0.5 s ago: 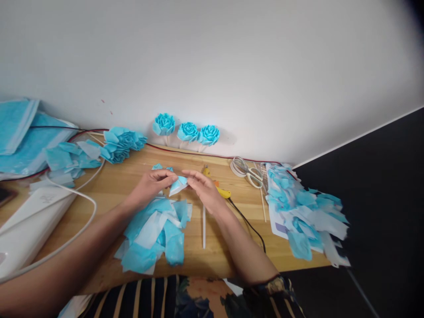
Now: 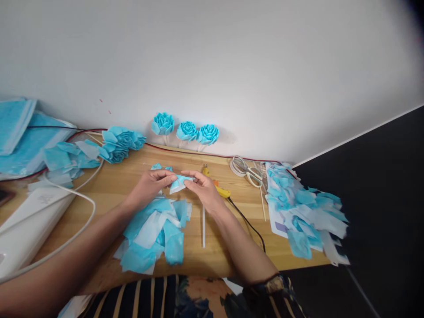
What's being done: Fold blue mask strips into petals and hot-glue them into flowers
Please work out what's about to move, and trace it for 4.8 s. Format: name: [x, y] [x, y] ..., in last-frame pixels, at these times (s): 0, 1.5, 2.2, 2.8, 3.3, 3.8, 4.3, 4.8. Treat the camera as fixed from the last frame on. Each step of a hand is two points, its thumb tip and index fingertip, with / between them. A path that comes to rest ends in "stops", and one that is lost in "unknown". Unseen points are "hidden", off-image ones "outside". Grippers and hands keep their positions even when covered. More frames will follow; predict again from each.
folded blue and white mask petal: [180, 184] [181, 183] [182, 184] [174, 172] [171, 170] [174, 172] [176, 175] [176, 175]
yellow hot glue gun: [217, 187] [217, 187] [217, 187] [206, 184] [238, 169] [212, 182] [210, 182] [208, 183]
left hand: [177, 178]/[176, 183] [179, 176]/[174, 186] [181, 181]/[177, 186] [171, 168]/[166, 176] [168, 167]/[165, 173] [170, 170]/[168, 175] [172, 173]/[170, 177] [172, 174]/[170, 177]
right hand: [183, 181]/[181, 173] [180, 185]/[181, 166] [180, 187]/[183, 164] [218, 194]/[205, 178] [230, 174]/[225, 170] [211, 183]/[201, 173] [209, 183]/[201, 171] [205, 186]/[199, 171]

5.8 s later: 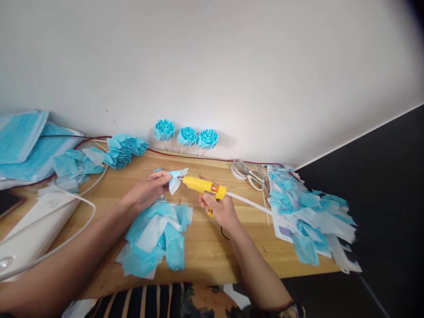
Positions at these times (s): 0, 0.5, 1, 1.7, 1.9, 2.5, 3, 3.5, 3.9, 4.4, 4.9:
folded blue and white mask petal: [177, 179] [174, 174] [175, 175] [175, 174] [169, 169] [176, 178] [177, 181] [175, 182] [170, 177] [178, 184] [180, 185]
yellow hot glue gun: [205, 188] [206, 190] [201, 191] [198, 193] [202, 192] [210, 184] [209, 186] [209, 187] [210, 184] [219, 197] [229, 210]
left hand: [174, 177]/[172, 181] [170, 171]/[170, 177] [170, 174]/[169, 180] [170, 173]/[169, 179] [165, 168]/[166, 174] [172, 175]/[171, 180] [175, 178]/[172, 182] [174, 178]/[172, 180] [168, 172]/[165, 175] [174, 178]/[170, 185] [178, 182]/[176, 186]
right hand: [200, 194]/[196, 178] [204, 195]/[195, 180] [198, 195]/[191, 182] [194, 202]/[191, 183] [198, 199]/[193, 183] [209, 186]/[204, 193] [207, 188]/[205, 197] [203, 193]/[200, 184] [203, 191]/[207, 168] [227, 204]/[216, 184] [186, 190]/[192, 160]

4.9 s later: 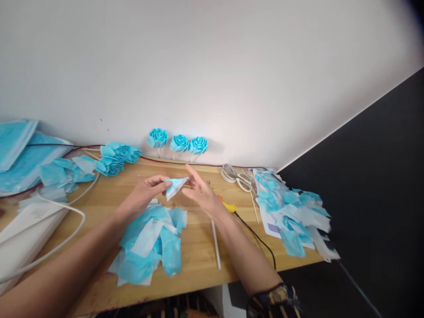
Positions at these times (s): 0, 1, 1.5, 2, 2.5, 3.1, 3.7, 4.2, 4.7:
right hand: [182, 189]/[185, 163] [184, 185]/[183, 166] [186, 184]/[184, 168] [185, 182]/[183, 169] [189, 182]/[187, 165] [176, 190]/[179, 169] [182, 185]/[180, 168] [183, 186]/[182, 168] [188, 183]/[187, 165]

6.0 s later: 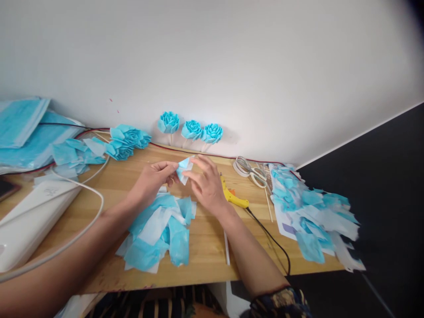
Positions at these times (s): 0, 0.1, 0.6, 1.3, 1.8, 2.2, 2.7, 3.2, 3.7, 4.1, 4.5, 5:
left hand: [180, 165]/[180, 175] [181, 165]/[180, 175] [184, 166]/[183, 175] [186, 170]/[183, 177] [186, 171]/[184, 177] [186, 171]/[185, 176] [190, 177]/[185, 181] [188, 175]/[181, 182] [189, 177]/[185, 183] [187, 174]/[186, 177] stops
right hand: [195, 178]/[180, 174] [190, 180]/[177, 181] [189, 178]/[182, 178] [191, 175]/[191, 175] [191, 174]/[202, 152] [192, 174]/[198, 154] [192, 174]/[199, 153] [198, 171]/[199, 153] [194, 175]/[198, 152] [191, 177]/[194, 155] stops

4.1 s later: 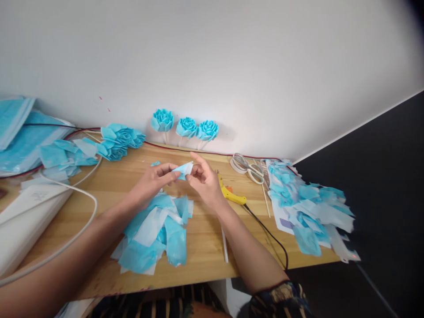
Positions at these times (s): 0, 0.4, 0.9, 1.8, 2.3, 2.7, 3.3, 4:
yellow hot glue gun: [227, 194] [227, 194] [227, 194] [220, 189] [227, 190] [212, 191] stops
right hand: [187, 176]/[189, 153] [186, 177]/[187, 153] [186, 177]/[187, 155] [232, 199]/[218, 182] [224, 192]/[221, 172] [208, 197]/[210, 172] stops

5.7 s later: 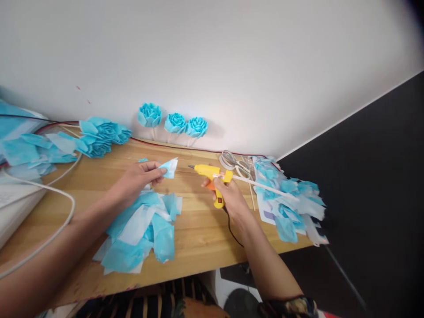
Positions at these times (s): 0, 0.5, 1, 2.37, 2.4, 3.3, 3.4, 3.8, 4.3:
yellow hot glue gun: [215, 177] [214, 175] [226, 171] [224, 174] [224, 176] [202, 183] stops
right hand: [209, 180]/[204, 174] [218, 180]/[210, 170] [223, 186]/[218, 183] [221, 188]/[212, 187] [220, 188]/[211, 187] [202, 186]/[192, 174] [201, 186]/[191, 174] [197, 187]/[190, 173] [196, 187]/[190, 172]

